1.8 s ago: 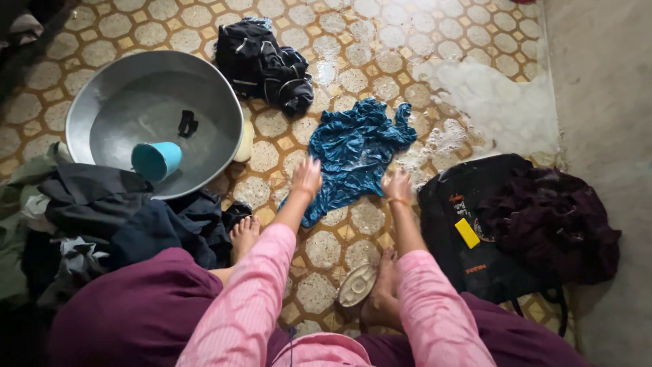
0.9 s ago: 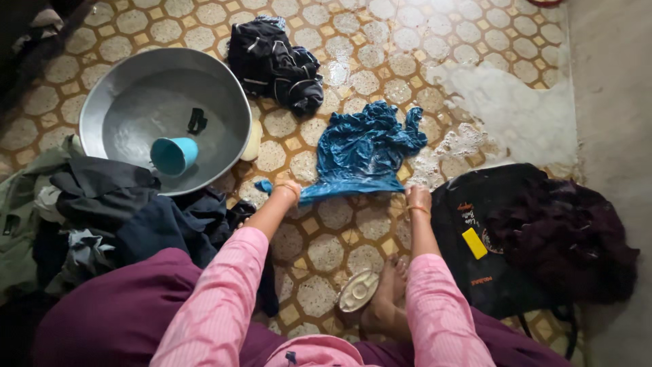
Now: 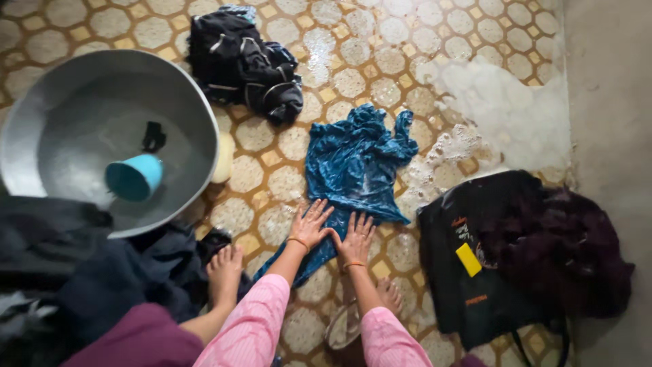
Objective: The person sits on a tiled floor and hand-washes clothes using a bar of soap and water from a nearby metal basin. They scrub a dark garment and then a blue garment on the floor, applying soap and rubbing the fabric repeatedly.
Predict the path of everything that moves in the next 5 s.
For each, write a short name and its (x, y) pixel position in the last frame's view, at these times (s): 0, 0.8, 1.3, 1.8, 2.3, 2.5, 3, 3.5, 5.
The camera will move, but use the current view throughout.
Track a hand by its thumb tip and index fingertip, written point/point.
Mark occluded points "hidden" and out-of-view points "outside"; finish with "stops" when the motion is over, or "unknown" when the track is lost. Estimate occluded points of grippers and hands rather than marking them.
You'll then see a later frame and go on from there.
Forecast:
wet blue garment: (354, 173) (364, 152) (363, 159) (363, 163) (365, 160) (364, 162) (366, 161) (367, 165) (365, 160)
left hand: (332, 230)/(332, 206) (337, 216)/(334, 190) (306, 241)/(304, 229) (309, 226)/(306, 224) (328, 225)/(321, 220) (328, 215)/(324, 219) (335, 221)/(336, 216) (305, 226)/(302, 219) (325, 234)/(320, 232)
right hand: (332, 229)/(356, 210) (336, 207)/(347, 188) (337, 241)/(336, 236) (332, 244)/(334, 234) (340, 222)/(339, 221) (338, 223)/(342, 225) (344, 227)/(347, 225) (346, 227)/(350, 220) (337, 238)/(334, 229)

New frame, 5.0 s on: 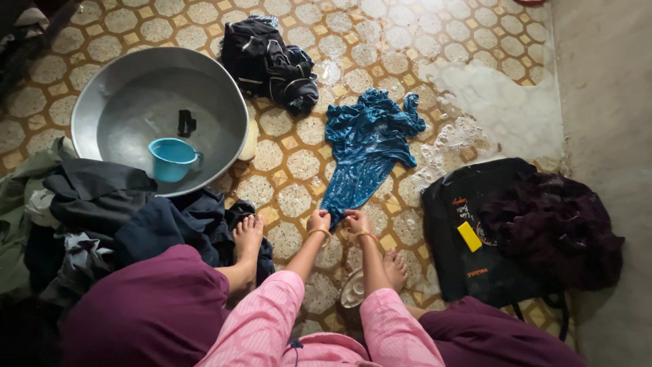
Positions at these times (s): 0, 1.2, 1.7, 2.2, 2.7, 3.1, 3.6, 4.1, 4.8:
left hand: (332, 210)/(327, 209) (341, 208)/(334, 207) (340, 200)/(341, 205) (330, 203)/(323, 185) (336, 205)/(333, 198) (343, 209)/(339, 205) (341, 206)/(337, 206) (342, 203)/(342, 197) (350, 206)/(347, 205)

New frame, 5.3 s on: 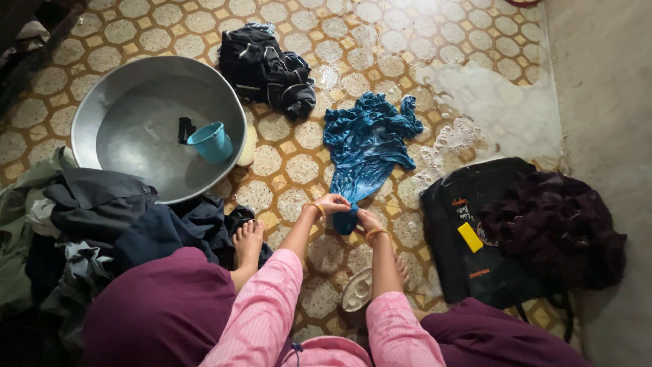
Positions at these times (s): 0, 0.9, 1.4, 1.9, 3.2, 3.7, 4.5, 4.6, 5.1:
wet blue garment: (367, 144) (366, 144) (366, 144) (370, 143) (361, 159) (363, 160) (364, 147) (364, 148) (366, 137)
cream oval scrub brush: (358, 291) (358, 291) (358, 291) (358, 291) (358, 291) (358, 291) (352, 283) (351, 282) (348, 277)
left hand: (353, 207)/(353, 204) (340, 196)/(342, 192) (329, 185)/(333, 189) (346, 203)/(343, 188) (317, 217)/(310, 213) (339, 219)/(341, 201) (353, 157)/(349, 139) (351, 159)/(348, 142) (345, 219)/(345, 196)
right hand: (354, 206)/(351, 208) (349, 203)/(350, 198) (357, 195)/(359, 191) (373, 189)/(374, 187) (345, 220)/(350, 221) (371, 192)/(379, 198) (377, 157)/(394, 149) (379, 159)/(392, 150) (353, 287)/(337, 281)

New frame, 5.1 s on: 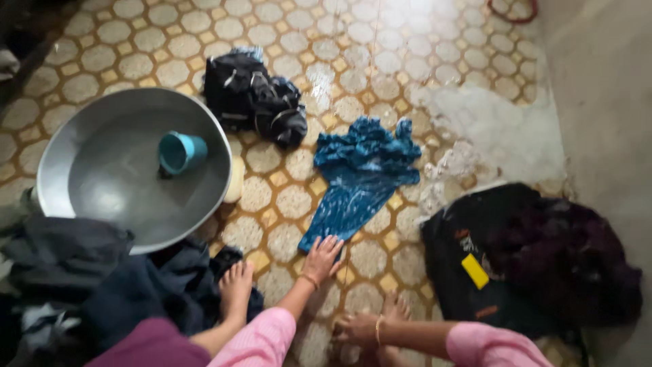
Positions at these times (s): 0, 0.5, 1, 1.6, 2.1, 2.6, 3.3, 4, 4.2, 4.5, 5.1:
cream oval scrub brush: (344, 334) (356, 231) (389, 258) (390, 267) stops
left hand: (340, 263)/(341, 238) (338, 264)/(339, 256) (339, 267)/(343, 263) (317, 256)/(315, 252) (309, 241)/(304, 244) (314, 261)/(309, 251) (336, 241)/(328, 245) (336, 254)/(323, 243) (328, 244)/(329, 250) (325, 243)/(329, 254) (318, 246)/(319, 251)
right hand: (350, 344)/(333, 337) (348, 238)/(359, 220) (377, 245)/(387, 233) (336, 272)/(346, 265) (341, 269)/(346, 267) (339, 265)/(343, 260) (334, 253)/(338, 253) (336, 247)/(341, 245) (334, 249)/(340, 248) (331, 250)/(336, 243) (335, 249)/(334, 236)

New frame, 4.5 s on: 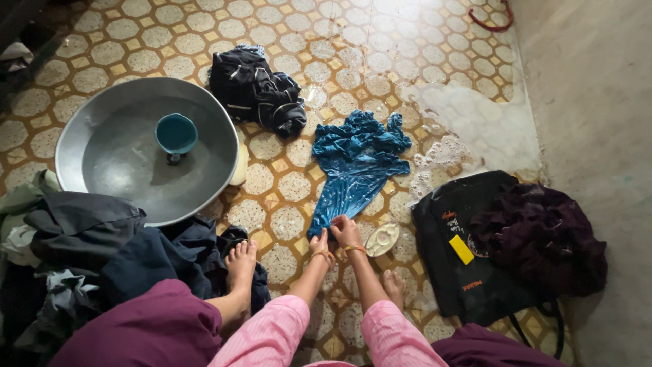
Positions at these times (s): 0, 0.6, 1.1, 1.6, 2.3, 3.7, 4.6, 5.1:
left hand: (323, 220)/(327, 230) (316, 222)/(317, 228) (317, 221)/(315, 224) (336, 227)/(330, 223) (330, 223)/(318, 220) (305, 221)/(306, 216) (310, 217)/(306, 218) (294, 218)/(292, 216)
right hand: (329, 225)/(333, 219) (332, 224)/(331, 213) (329, 221)/(332, 220) (329, 218)/(333, 222) (336, 214)/(337, 215) (340, 205)/(340, 205) (329, 236)/(339, 227) (338, 234)/(342, 227)

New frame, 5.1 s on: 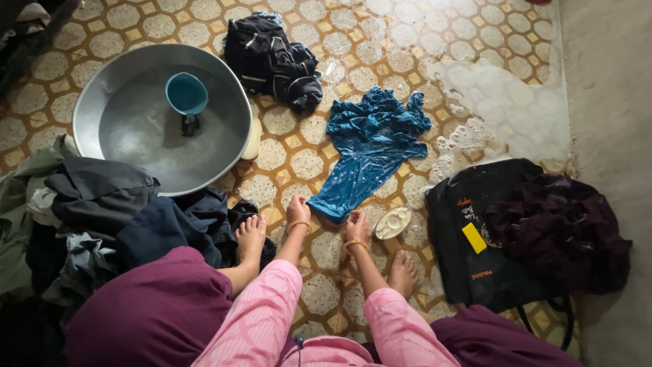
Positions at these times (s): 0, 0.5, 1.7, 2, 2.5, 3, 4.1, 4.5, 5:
left hand: (305, 196)/(304, 194) (337, 217)/(338, 210) (354, 197)/(350, 205) (355, 196)/(349, 200) (354, 192)/(352, 197) (353, 190)/(353, 196) (352, 195)/(348, 194) (352, 192)/(350, 189) (353, 189)/(353, 187)
right hand: (349, 215)/(353, 208) (348, 215)/(347, 210) (348, 203)/(350, 201) (352, 206)/(352, 204) (349, 209)/(351, 208) (350, 205)/(354, 202) (354, 193)/(353, 191) stops

